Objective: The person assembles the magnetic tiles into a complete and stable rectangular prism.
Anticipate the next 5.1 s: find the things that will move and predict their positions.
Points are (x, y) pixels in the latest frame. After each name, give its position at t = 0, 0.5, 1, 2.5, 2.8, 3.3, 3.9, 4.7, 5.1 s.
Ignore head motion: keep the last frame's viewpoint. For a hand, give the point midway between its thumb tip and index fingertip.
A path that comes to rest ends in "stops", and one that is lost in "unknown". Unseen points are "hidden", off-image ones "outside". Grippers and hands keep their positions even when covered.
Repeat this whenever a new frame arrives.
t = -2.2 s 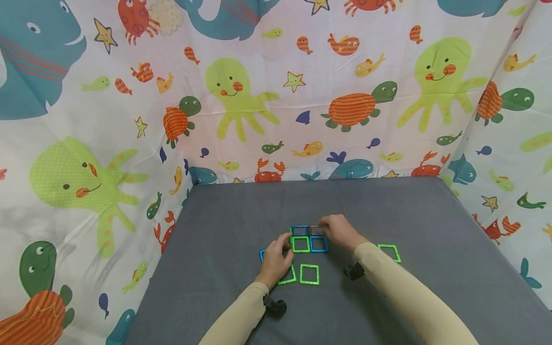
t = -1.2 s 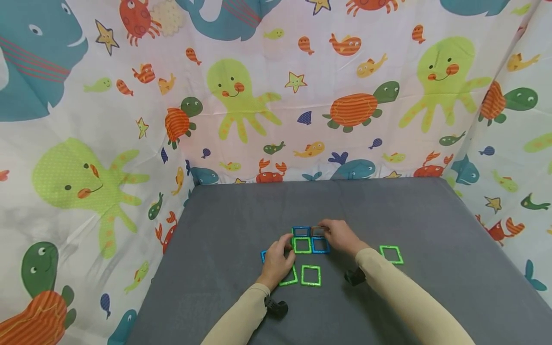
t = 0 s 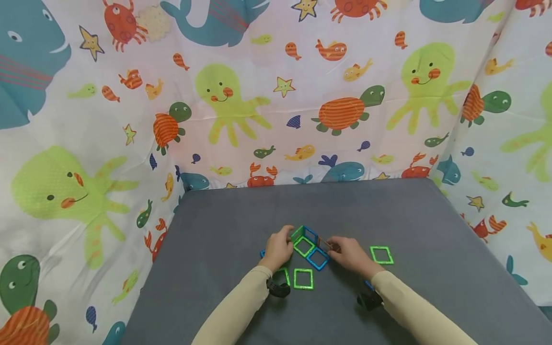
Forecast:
magnetic tile structure: (310, 247) (320, 252) (323, 252) (325, 261) stops
green square magnetic tile: (304, 279) (304, 279) (304, 279) (304, 279) (304, 279) (301, 283) (305, 283) (322, 256) (323, 247)
left hand: (294, 232) (304, 230) (308, 231) (316, 257) (311, 276) (305, 282) (311, 283) (318, 259) (330, 249)
right hand: (328, 248) (332, 255) (341, 246) (336, 260) stops

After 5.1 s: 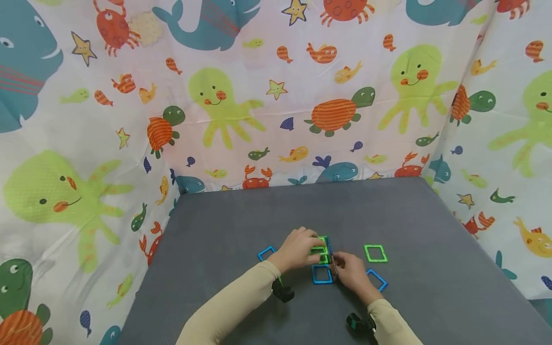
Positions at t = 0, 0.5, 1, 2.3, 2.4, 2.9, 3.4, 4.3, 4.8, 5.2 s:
blue square magnetic tile: (267, 255) (267, 255) (267, 255) (270, 256) (269, 256) (272, 255) (277, 256) (303, 253) (305, 252) (307, 251)
left hand: (324, 248) (327, 248) (326, 248) (279, 249) (277, 250) (281, 253) (283, 252) (309, 252) (310, 250) (311, 244)

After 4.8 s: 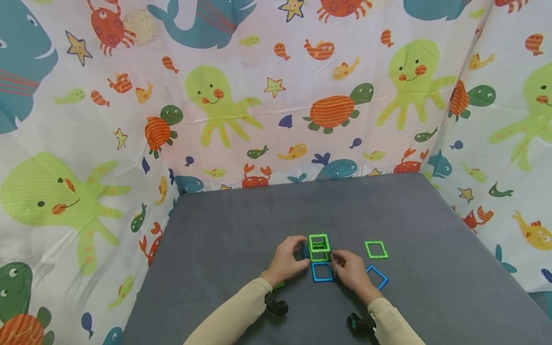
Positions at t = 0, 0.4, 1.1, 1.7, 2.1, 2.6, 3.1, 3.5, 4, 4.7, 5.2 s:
left hand: (310, 248) (312, 242) (313, 242) (313, 243) (313, 242) (318, 242) (317, 242) (315, 244) (314, 245) (306, 248) (281, 274)

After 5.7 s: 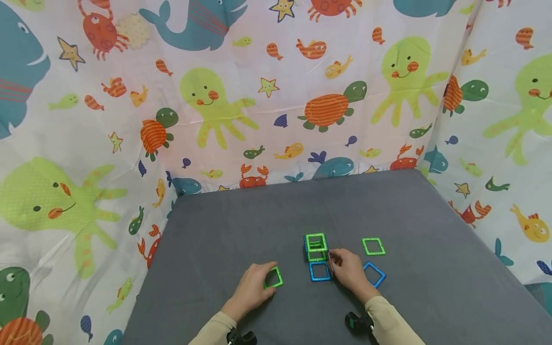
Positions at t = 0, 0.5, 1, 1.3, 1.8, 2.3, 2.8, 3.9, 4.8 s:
green square magnetic tile: (273, 278) (275, 274) (283, 266) (292, 267) (301, 269) (307, 267) stops
left hand: (278, 274) (281, 268) (287, 261) (297, 263) (306, 268) (310, 265) stops

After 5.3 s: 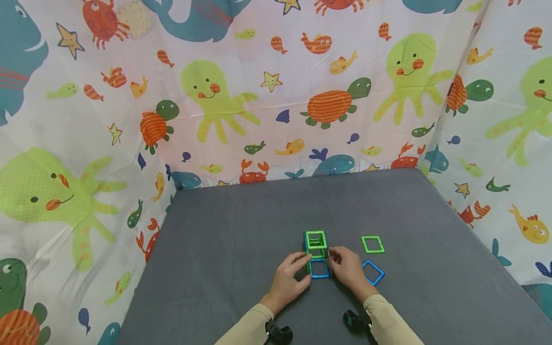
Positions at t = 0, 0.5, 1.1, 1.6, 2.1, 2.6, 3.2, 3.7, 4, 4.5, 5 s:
green square magnetic tile: (373, 244) (373, 244) (373, 244) (373, 244) (369, 244) (359, 248) (333, 253) (318, 262) (316, 259) stops
right hand: (329, 253) (330, 253) (332, 251) (372, 241) (366, 244) (358, 246) (330, 251) (316, 257) (314, 257) (315, 257) (327, 252)

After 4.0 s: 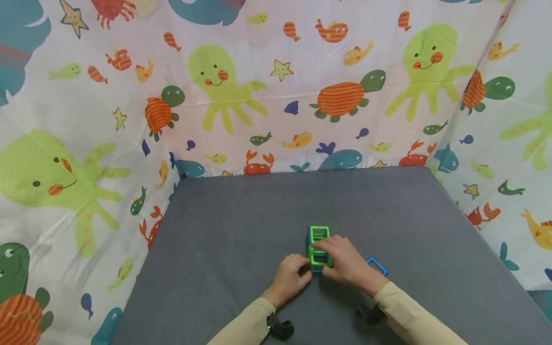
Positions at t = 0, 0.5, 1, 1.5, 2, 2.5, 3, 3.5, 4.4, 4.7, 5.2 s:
blue square magnetic tile: (376, 268) (376, 268) (376, 268) (376, 268) (376, 268) (376, 268) (376, 268) (370, 265) (369, 268) (368, 267) (369, 259)
right hand: (319, 253) (320, 254) (332, 249) (332, 262) (330, 265) (331, 267) (331, 268) (359, 253) (367, 265) (366, 264) (372, 255)

